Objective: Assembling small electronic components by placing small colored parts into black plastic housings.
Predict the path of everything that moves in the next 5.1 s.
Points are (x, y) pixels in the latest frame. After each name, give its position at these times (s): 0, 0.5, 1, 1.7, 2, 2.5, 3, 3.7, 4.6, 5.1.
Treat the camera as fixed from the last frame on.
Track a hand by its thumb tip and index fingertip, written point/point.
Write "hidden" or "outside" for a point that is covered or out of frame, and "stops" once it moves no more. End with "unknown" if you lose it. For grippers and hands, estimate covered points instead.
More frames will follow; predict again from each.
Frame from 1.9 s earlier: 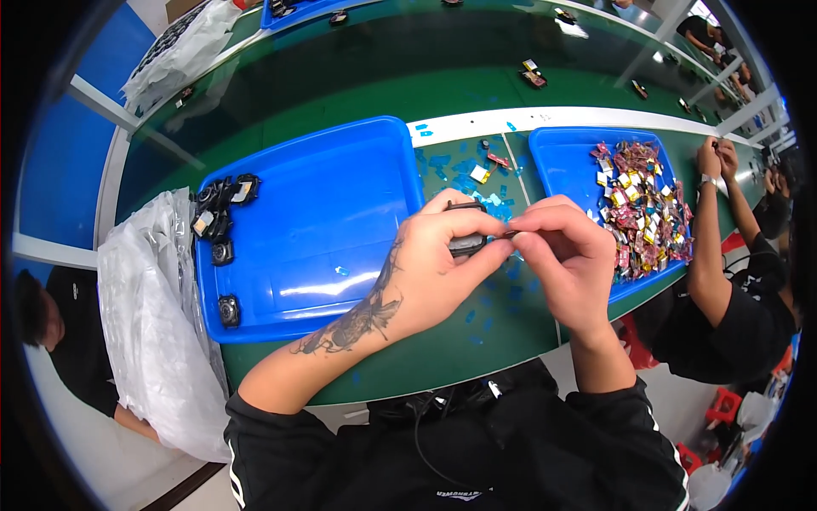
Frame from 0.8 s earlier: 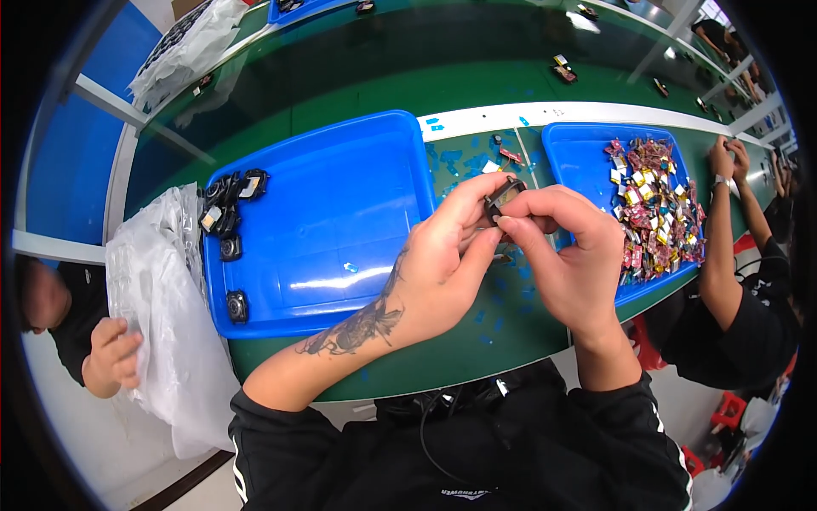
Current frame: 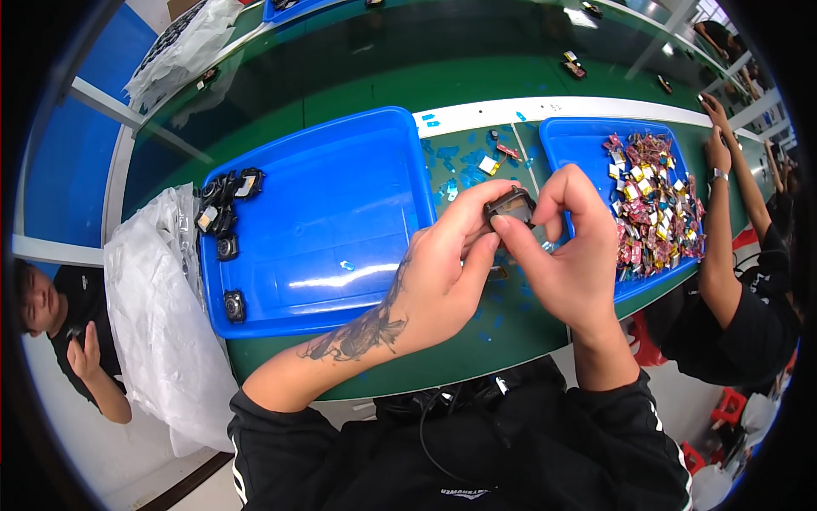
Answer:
black plastic housing: (509, 208) (508, 187) (517, 214) (533, 225) (521, 215) (488, 75) (490, 58) (515, 60) stops
red circuit board with battery: (509, 246) (522, 229) (543, 254) (535, 236) (523, 231) (483, 79) (487, 55) (515, 56) stops
black plastic housing: hidden hidden hidden hidden hidden hidden (264, 191) (300, 194) (460, 236) (450, 233)
red circuit board with battery: (507, 151) (507, 151) (507, 151) (507, 151) (507, 151) (507, 151) (507, 151) (532, 162) (504, 267) (493, 271)
left hand: (493, 238)/(503, 183) (490, 209)/(483, 132) (496, 248)/(521, 223) (507, 250)/(524, 197) (504, 240)/(511, 175) (388, 155)/(376, 106) (263, 202)/(257, 203) (292, 198)/(284, 187) (489, 277)/(497, 258) (487, 257)/(490, 245)
right hand: (508, 220)/(533, 219) (525, 247)/(535, 215) (545, 236)/(547, 230) (525, 231)/(550, 202) (518, 229)/(540, 184) (500, 72)/(493, 40) (492, 62)/(497, 52) (546, 163)/(544, 152) (506, 241)/(500, 249) (506, 243)/(504, 225)

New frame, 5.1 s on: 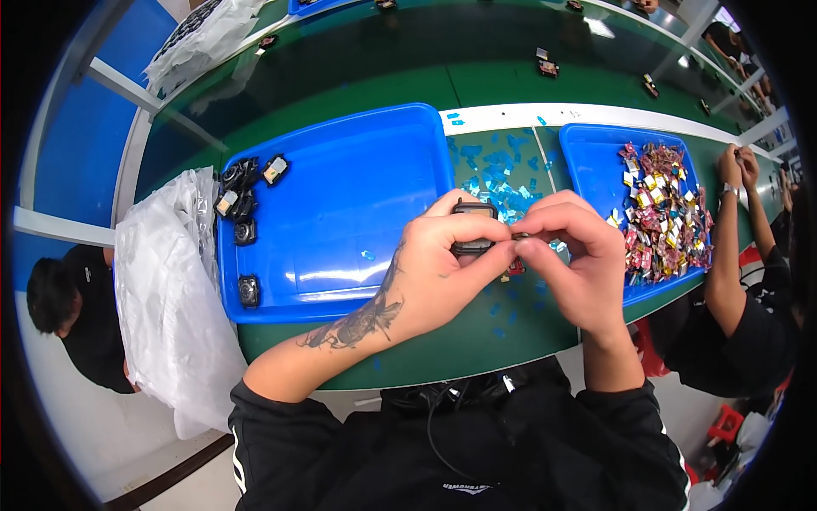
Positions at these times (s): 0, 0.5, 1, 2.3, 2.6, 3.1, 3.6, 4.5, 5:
black plastic housing: (474, 227) (492, 196) (507, 204) (491, 197) (505, 214) (503, 227) (515, 229) (512, 71) (544, 76)
red circuit board with battery: (514, 266) (503, 243) (515, 249) (504, 238) (520, 254) (518, 244) (517, 241) (508, 69) (542, 74)
left hand: (508, 253)/(511, 242) (490, 226)/(479, 151) (499, 241)/(505, 184) (484, 223)/(481, 159) (489, 250)/(521, 226) (503, 258)/(522, 234) (503, 259)/(523, 213) outside outside
right hand: (527, 240)/(526, 222) (507, 223)/(503, 202) (509, 226)/(514, 216) (524, 258)/(532, 223) (535, 257)/(537, 243) (529, 254)/(538, 231) (522, 249)/(545, 207) (506, 72)/(513, 59) (291, 164)/(274, 141)

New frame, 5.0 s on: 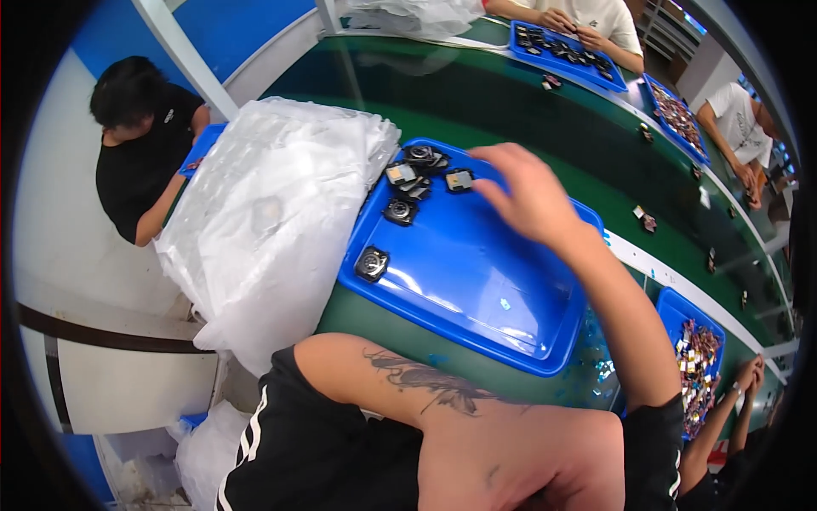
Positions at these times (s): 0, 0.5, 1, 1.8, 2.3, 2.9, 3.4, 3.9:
black plastic housing: (460, 180) (434, 177) (567, 222) (593, 321) (587, 312) (585, 314) (590, 311) (594, 317)
left hand: outside outside (586, 191)/(594, 123) (605, 327)/(604, 320) (594, 307)/(605, 306) (594, 333)/(592, 333) (598, 324)/(601, 334) (596, 363)/(610, 339)
right hand: (481, 186)/(477, 157) (428, 221)/(424, 180) (573, 246)/(583, 219) (688, 388)/(690, 389) (700, 385)/(700, 384) (664, 371)/(670, 361) (659, 371)/(667, 364) (664, 381)/(675, 376)

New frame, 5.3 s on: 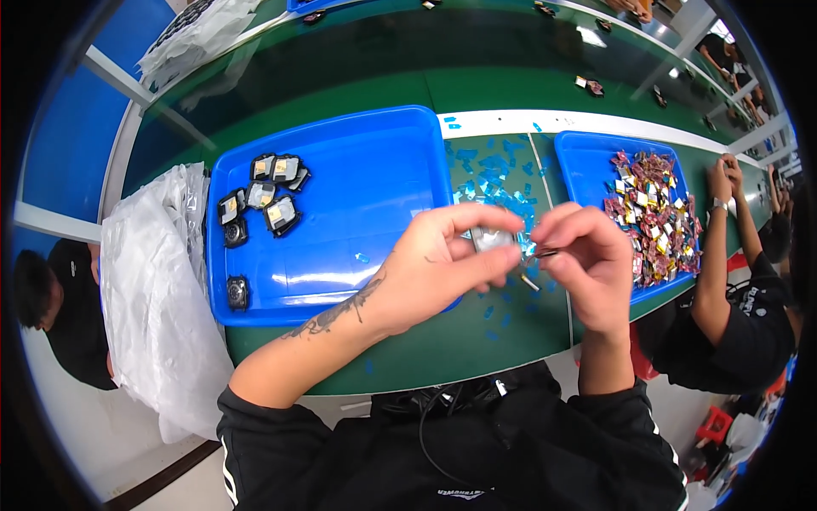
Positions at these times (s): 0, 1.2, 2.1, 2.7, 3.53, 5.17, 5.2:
black plastic housing: (493, 240) (505, 220) (498, 225) (500, 246) (500, 236) (540, 77) (540, 77)
red circuit board with battery: (536, 255) hidden (514, 252) (522, 251) (507, 243) (529, 75) (529, 75)
left hand: (512, 256)/(519, 242) (484, 252)/(501, 195) (486, 248)/(512, 225) (495, 267)/(502, 257) (494, 257)/(513, 213) (467, 170)/(471, 145) (474, 176)/(477, 145)
right hand: (542, 264)/(544, 240) (510, 237)/(518, 234) (522, 250)/(518, 237) (535, 245)/(550, 218) (509, 248)/(536, 202) (612, 194)/(616, 184) (610, 194)/(614, 183)

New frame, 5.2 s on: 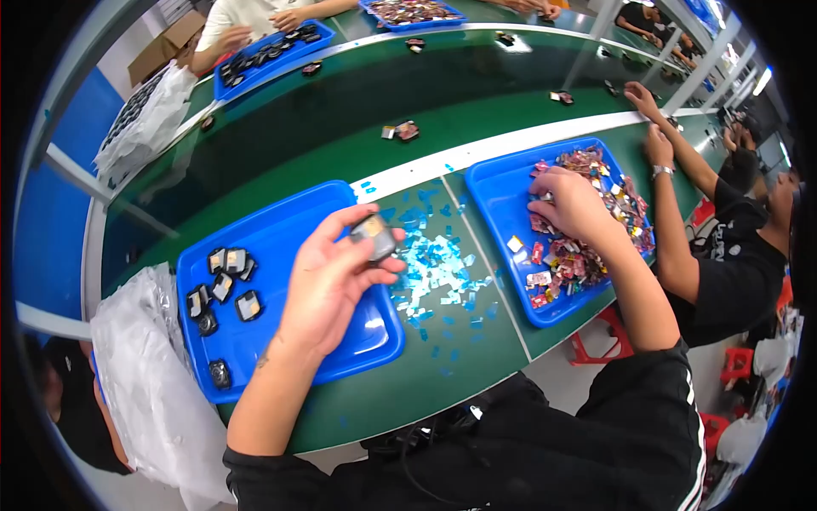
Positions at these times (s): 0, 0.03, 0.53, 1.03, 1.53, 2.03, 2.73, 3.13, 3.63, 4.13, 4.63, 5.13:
black plastic housing: (374, 238) (380, 237) (396, 254) (405, 267) (421, 277) (419, 279) (420, 279) (419, 278) (419, 278) (420, 279) (408, 273) (433, 288)
red circuit board with battery: hidden hidden (505, 248) (443, 287) (451, 287) (453, 289) (458, 287) (455, 286) (455, 288) (454, 289) (441, 308) (452, 333)
left hand: (374, 235)/(378, 208) (381, 239)/(382, 207) (427, 290)/(435, 252) (432, 297)/(435, 285) (446, 308)/(445, 296) (445, 308)/(447, 300) (446, 308)/(449, 293) (444, 304)/(444, 290) (445, 306)/(445, 293) (446, 306)/(446, 292) (440, 288)/(443, 279) (458, 313)/(466, 305)
right hand: (540, 204)/(542, 194) (538, 206)/(541, 193) (525, 229)/(532, 226) (448, 286)/(458, 278) (455, 284)/(462, 274) (464, 292)/(468, 284) (465, 278)/(468, 263) (459, 288)/(465, 281) (462, 281)/(467, 271) (461, 285)/(467, 274) (484, 268)/(479, 263) (468, 300)/(452, 279)

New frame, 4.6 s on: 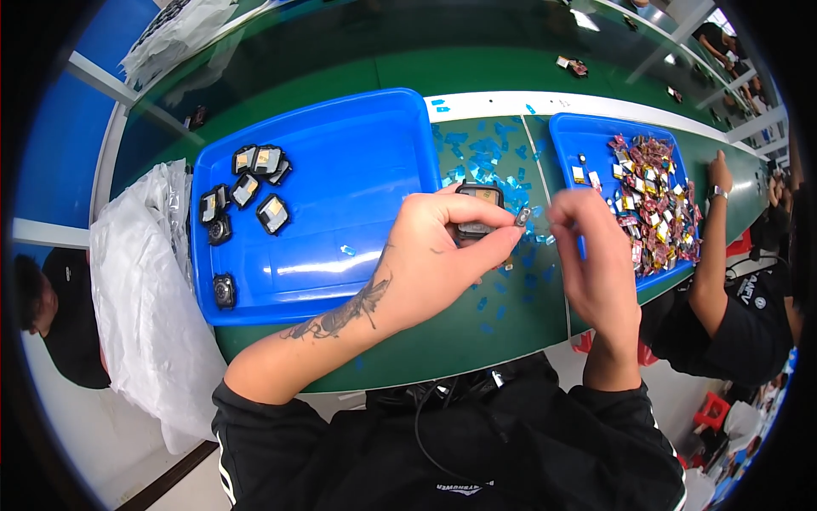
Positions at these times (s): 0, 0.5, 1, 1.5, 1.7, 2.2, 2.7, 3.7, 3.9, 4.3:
black plastic housing: (479, 211) (505, 234) (503, 204) (515, 206) (517, 207) (518, 219) (502, 187) (513, 205) (513, 209) (508, 218)
red circuit board with battery: (508, 259) (519, 292) (561, 238) (510, 231) (508, 239) (507, 254) (522, 227) (524, 227) (518, 227) (514, 225)
left hand: (513, 237)/(515, 227) (529, 270)/(536, 263) (505, 233)/(527, 183) (497, 233)/(513, 173) (500, 237)/(515, 187) (499, 244)/(520, 197) (488, 211)/(495, 145) (510, 244)/(526, 205) (507, 247)/(520, 208) (505, 243)/(523, 195)
right hand: (557, 227)/(557, 219) (546, 258)/(536, 230) (588, 251)/(594, 233) (525, 230)/(530, 220) (521, 230)/(526, 220) (518, 228)/(544, 234) (532, 251)/(541, 222) (526, 235)/(554, 201) stops

